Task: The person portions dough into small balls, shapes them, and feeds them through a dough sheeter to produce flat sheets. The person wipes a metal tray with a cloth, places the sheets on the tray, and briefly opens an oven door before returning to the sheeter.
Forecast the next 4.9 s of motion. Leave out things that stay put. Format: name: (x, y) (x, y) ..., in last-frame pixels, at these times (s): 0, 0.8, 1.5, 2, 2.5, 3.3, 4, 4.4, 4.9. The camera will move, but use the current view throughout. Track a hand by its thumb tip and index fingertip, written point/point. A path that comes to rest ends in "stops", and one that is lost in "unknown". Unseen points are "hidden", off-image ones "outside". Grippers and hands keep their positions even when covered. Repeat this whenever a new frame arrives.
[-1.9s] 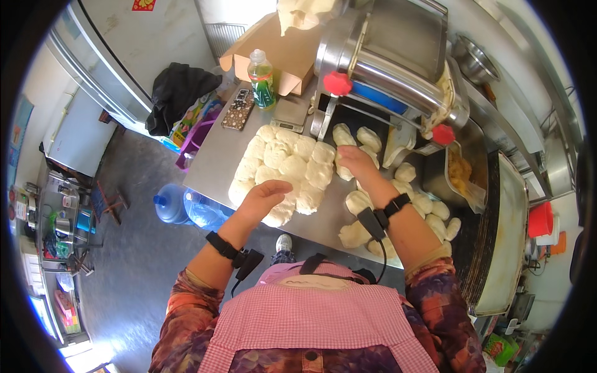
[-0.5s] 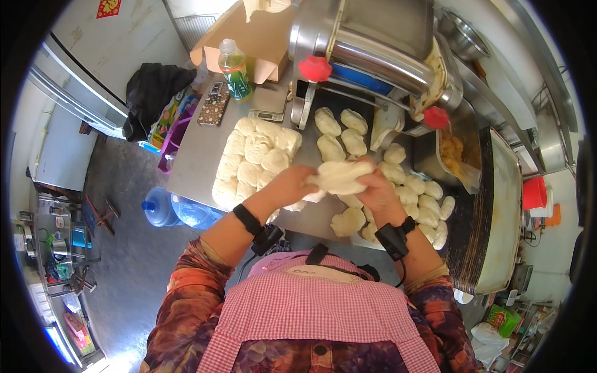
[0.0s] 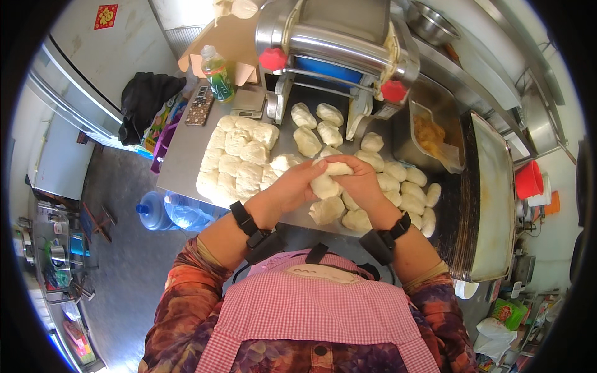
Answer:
oval dough piece: (328, 178) (318, 210) (301, 197) stops
oval dough piece: (285, 164) (285, 164) (291, 164) (285, 175) (312, 159) (311, 190) (284, 150) stops
oval dough piece: (270, 176) (270, 176) (270, 176) (270, 176) (270, 176) (270, 176) (274, 183) (267, 191) (296, 199)
left hand: (319, 161)/(332, 163) (319, 206)/(318, 194) (287, 173)/(288, 158) (276, 189)/(275, 163) (277, 186)/(274, 164) (306, 180)/(316, 168) (277, 185)/(282, 163) (265, 207)/(275, 199) (293, 201)/(286, 166)
right hand: (332, 176)/(325, 159) (336, 211)/(325, 177) (365, 201)/(360, 176) (296, 183)/(294, 151) (317, 162)/(302, 146) (311, 192)/(301, 167) (358, 189)/(356, 163) (339, 192)/(331, 176) (302, 193)/(287, 177)

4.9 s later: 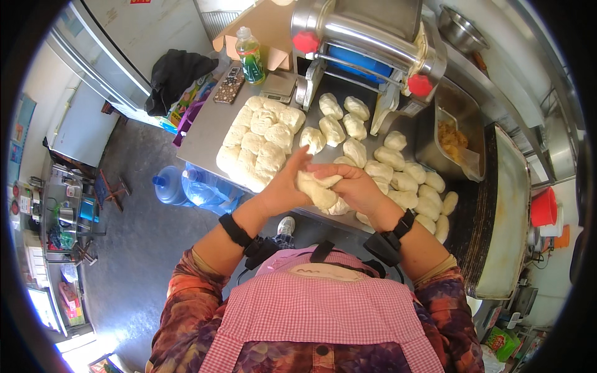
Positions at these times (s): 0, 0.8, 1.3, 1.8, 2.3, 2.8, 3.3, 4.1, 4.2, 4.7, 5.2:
oval dough piece: (324, 189) (324, 189) (324, 189) (323, 195) (312, 186) (319, 195) (322, 189) (329, 187) stops
oval dough piece: (338, 207) (338, 207) (338, 207) (338, 207) (352, 201) (350, 199) (342, 202) (346, 204) (341, 203) stops
oval dough piece: (319, 189) (330, 203) (327, 152) (322, 159) stops
left hand: (316, 191)/(313, 155) (330, 208)/(339, 195) (324, 176)/(337, 160) (315, 209)/(317, 190) (339, 213)/(352, 202) (315, 203)/(326, 184) (323, 196)/(323, 178) (318, 196)/(321, 178) (296, 183)/(298, 170) (226, 125)/(227, 128) (263, 104)/(260, 106)
right hand: (326, 183)/(313, 166) (333, 211)/(331, 185) (391, 195)/(391, 176) (382, 212)/(383, 196) (378, 222)/(372, 213) (382, 219)/(378, 204) (352, 210)/(345, 199) (359, 206)/(353, 188) (368, 201)/(367, 183) (351, 177)/(352, 162) (302, 149)/(302, 137)

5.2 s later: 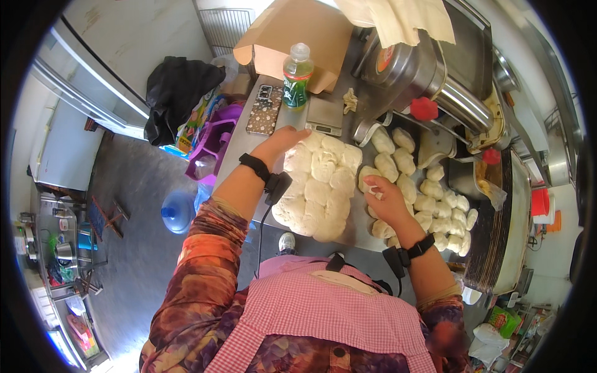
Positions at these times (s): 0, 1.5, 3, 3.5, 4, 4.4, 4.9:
oval dough piece: (311, 141) (256, 128) (254, 146) (258, 156) stops
oval dough piece: hidden (297, 158) (297, 158) (305, 164) (295, 152) (332, 188) (254, 181)
left hand: (308, 134)/(297, 132) (249, 127)/(259, 115) (277, 159)/(272, 145) (300, 173)/(296, 155) (288, 155)/(292, 134) (321, 181)/(333, 161) (250, 193)/(259, 177)
right hand: (367, 195)/(365, 181) (316, 176)/(317, 146) (375, 196)/(375, 167) (332, 211)/(329, 181) (318, 197)/(329, 150) (328, 185)/(325, 166) (353, 189)/(350, 156)

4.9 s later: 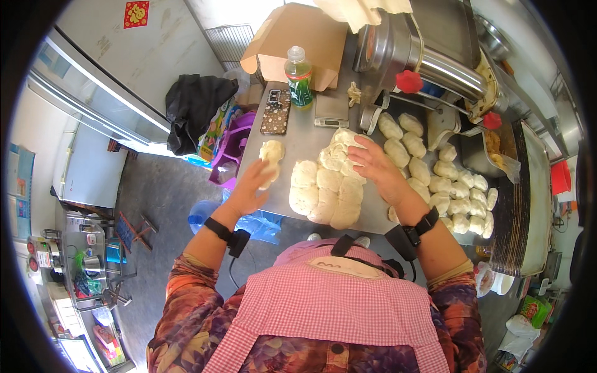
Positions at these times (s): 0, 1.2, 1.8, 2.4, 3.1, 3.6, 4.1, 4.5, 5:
oval dough piece: (269, 173) (261, 161) stops
oval dough piece: (304, 173) (304, 173) (296, 180) (305, 172) (349, 194) (282, 179) (263, 180) (255, 180) (255, 180)
oval dough piece: (302, 200) (302, 200) (302, 200) (302, 200) (302, 200) (302, 200) (302, 200) (306, 200) (283, 206)
left hand: (268, 188)/(275, 172) (268, 167)/(273, 153) (293, 185)/(288, 168) (303, 174)/(305, 158) (340, 185)/(349, 173) (281, 193)/(280, 174) (256, 191)/(263, 176) (298, 212)/(298, 191) (283, 199)/(279, 187)
right hand: (360, 171)/(355, 141) (364, 174)/(360, 153) (333, 208)/(321, 191) (313, 176)/(307, 158) (356, 199)/(342, 183) (384, 191)/(373, 163) (391, 192)/(383, 169) (366, 209)/(354, 187) (337, 225)/(318, 197)

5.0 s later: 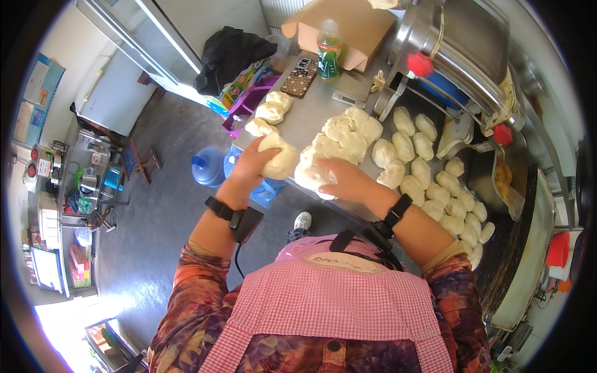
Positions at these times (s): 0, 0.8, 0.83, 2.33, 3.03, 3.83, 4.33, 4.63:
oval dough piece: (277, 156) (359, 181) (361, 180) (309, 109) (309, 109) (314, 106) stops
oval dough piece: hidden hidden hidden (357, 120) (356, 139) (413, 167) (388, 159) (367, 152)
left hand: (279, 149)/(279, 138) (355, 172)/(364, 156) (357, 174)/(364, 158) (352, 125)/(336, 114) (349, 147)/(360, 124) (309, 115)/(310, 101) (353, 124)/(356, 111) (368, 142)/(370, 136)
right hand: (323, 193)/(313, 161) (358, 187)/(354, 160) (361, 185)/(356, 163) (384, 162)/(385, 143) (366, 153)/(366, 128) (422, 168)/(424, 154) (404, 161)/(398, 142) (371, 155)/(370, 130)

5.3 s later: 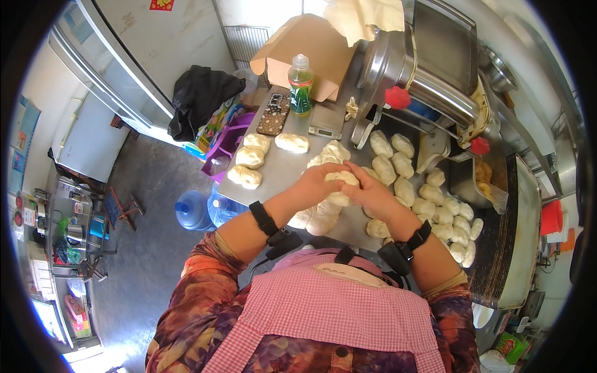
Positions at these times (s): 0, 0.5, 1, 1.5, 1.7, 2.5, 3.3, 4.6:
oval dough piece: (341, 186) (293, 157) stops
oval dough piece: (336, 152) (336, 152) (345, 160) (343, 187) (360, 179) (352, 203) (282, 170) hidden
oval dough piece: hidden hidden hidden hidden hidden (322, 168) (322, 168) (290, 177)
left hand: (342, 185)/(347, 172) (289, 169)/(297, 165) (334, 166)/(336, 158) (319, 176)/(327, 163) (327, 165)/(332, 155) (344, 186)/(353, 182) (276, 171)/(282, 163) (278, 174)/(278, 162)
right hand: (344, 190)/(344, 164) (375, 187)/(372, 167) (369, 187)/(373, 169) (353, 190)/(342, 174) (378, 181)/(361, 165) (352, 207)/(345, 179) (385, 209)/(379, 189) (342, 195)/(341, 176)

